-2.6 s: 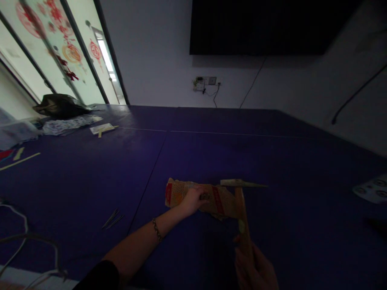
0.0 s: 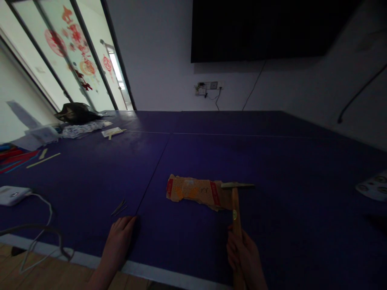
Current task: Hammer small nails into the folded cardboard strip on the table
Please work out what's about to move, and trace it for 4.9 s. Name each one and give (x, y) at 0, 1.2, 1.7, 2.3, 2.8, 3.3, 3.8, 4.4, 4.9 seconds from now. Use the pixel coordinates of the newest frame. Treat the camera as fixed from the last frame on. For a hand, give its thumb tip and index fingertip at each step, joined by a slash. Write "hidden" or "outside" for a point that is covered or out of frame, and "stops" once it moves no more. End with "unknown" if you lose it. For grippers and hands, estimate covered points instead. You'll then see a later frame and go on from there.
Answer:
wooden-handled hammer: (236, 217) (232, 216) (233, 216) (229, 217) (228, 217) (229, 217) (228, 217) (229, 214) (219, 212)
small metal nail: (135, 216) (198, 188) (200, 189) stops
left hand: (130, 228)/(138, 219) (197, 190)/(199, 184) (199, 190)/(199, 191) (200, 191)/(201, 192) stops
right hand: (228, 230)/(229, 231) (224, 231)/(224, 232) (224, 231)/(225, 233) (221, 232)/(223, 233) (221, 232)/(223, 234) (221, 233)/(223, 234) (221, 233)/(223, 234) (220, 231)/(223, 232) (212, 237)/(213, 231)

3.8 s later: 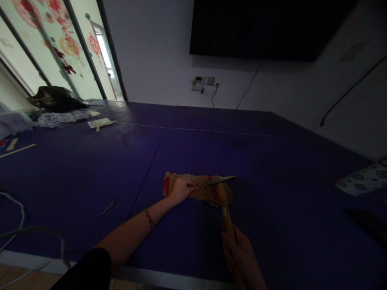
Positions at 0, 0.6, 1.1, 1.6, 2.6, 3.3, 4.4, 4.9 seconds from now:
wooden-handled hammer: (227, 213) (228, 211) (218, 209) (212, 211) (219, 210) (228, 213) (234, 214) (232, 214)
left hand: (198, 188)/(198, 190) (198, 188)/(198, 190) (199, 188)/(199, 190) (199, 189)/(198, 190) (199, 190)/(200, 188) (201, 188)/(201, 188) (143, 194)/(149, 192) (105, 227)/(116, 218)
right hand: (220, 230)/(221, 230) (220, 229)/(221, 228) (212, 235)/(211, 229) (212, 238)/(210, 231) (215, 237)/(215, 229) (221, 228)/(221, 228) stops

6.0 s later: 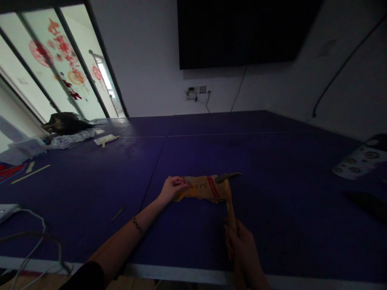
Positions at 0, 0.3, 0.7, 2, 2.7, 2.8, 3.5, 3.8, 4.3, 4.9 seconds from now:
wooden-handled hammer: (230, 207) (228, 208) (226, 207) (225, 210) (226, 211) (225, 211) (226, 210) (226, 210) (227, 209) (208, 206)
small metal nail: (187, 184) (192, 187) (193, 185) (196, 186) stops
left hand: (189, 186)/(184, 186) (193, 188)/(190, 190) (193, 187)/(193, 187) (197, 190)/(197, 193) (195, 190)/(196, 191) (195, 189)/(196, 191) (195, 189)/(196, 190) (195, 189)/(196, 190) (196, 190)/(197, 190) (196, 190)/(196, 193)
right hand: (224, 225)/(224, 223) (223, 225)/(223, 224) (221, 226)/(222, 226) (221, 227)/(221, 225) (222, 228)/(221, 226) (222, 228)/(221, 227) (221, 228)/(221, 226) (221, 228)/(221, 227) (222, 227)/(222, 225) (207, 228)/(205, 224)

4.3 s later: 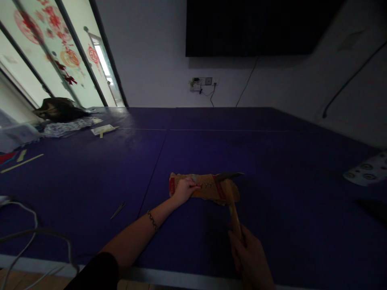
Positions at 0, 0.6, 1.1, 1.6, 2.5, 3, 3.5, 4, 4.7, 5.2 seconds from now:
wooden-handled hammer: (233, 211) (215, 208) (209, 210) (213, 210) (215, 209) (220, 210) (239, 212) (236, 213) (233, 211) (232, 212)
left hand: (199, 188)/(200, 188) (199, 188)/(199, 192) (198, 189)/(198, 192) (200, 189)/(200, 189) (203, 187)/(202, 189) (202, 190)/(201, 185) (199, 193)/(199, 176) (145, 215)/(144, 203) (125, 221)/(127, 213) (118, 221)/(126, 213)
right hand: (228, 231)/(226, 227) (214, 232)/(210, 226) (213, 234)/(212, 225) (213, 238)/(211, 228) (216, 234)/(214, 227) (216, 237)/(215, 228) (234, 228)/(233, 229) (232, 234)/(230, 231) (230, 233)/(228, 229) (229, 235)/(227, 232)

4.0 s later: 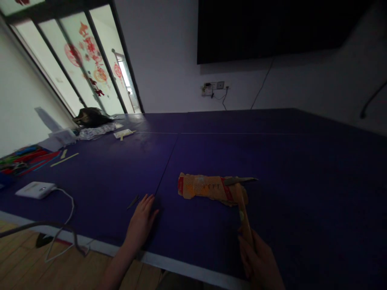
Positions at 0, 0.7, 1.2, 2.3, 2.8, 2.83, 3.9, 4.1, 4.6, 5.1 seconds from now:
small metal nail: hidden hidden hidden (148, 208) (180, 184) (182, 183) (203, 186) stops
left hand: (156, 209)/(155, 198) (139, 213)/(140, 207) (133, 212)/(140, 206) (145, 214)/(152, 212) (182, 185)/(181, 186) (184, 184)/(183, 185) (204, 187)/(203, 188) stops

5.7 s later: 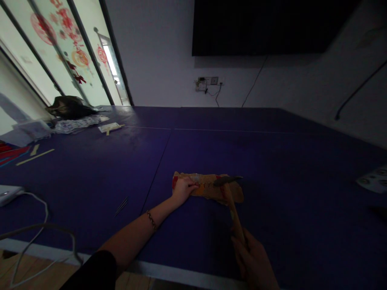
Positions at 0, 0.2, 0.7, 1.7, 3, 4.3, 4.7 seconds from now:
wooden-handled hammer: (234, 213) (238, 213) (210, 208) (216, 205) (210, 210) (245, 216) (245, 215)
left hand: (198, 188)/(199, 189) (198, 188)/(199, 189) (197, 188)/(197, 188) (199, 188)/(198, 188) (198, 186)/(198, 187) (160, 206)/(166, 202) (130, 221)/(130, 211)
right hand: (231, 236)/(229, 230) (233, 238)/(231, 232) (212, 232)/(207, 228) (214, 232)/(211, 222) (209, 234)/(207, 224) (237, 229)/(236, 229) (236, 230)/(235, 229)

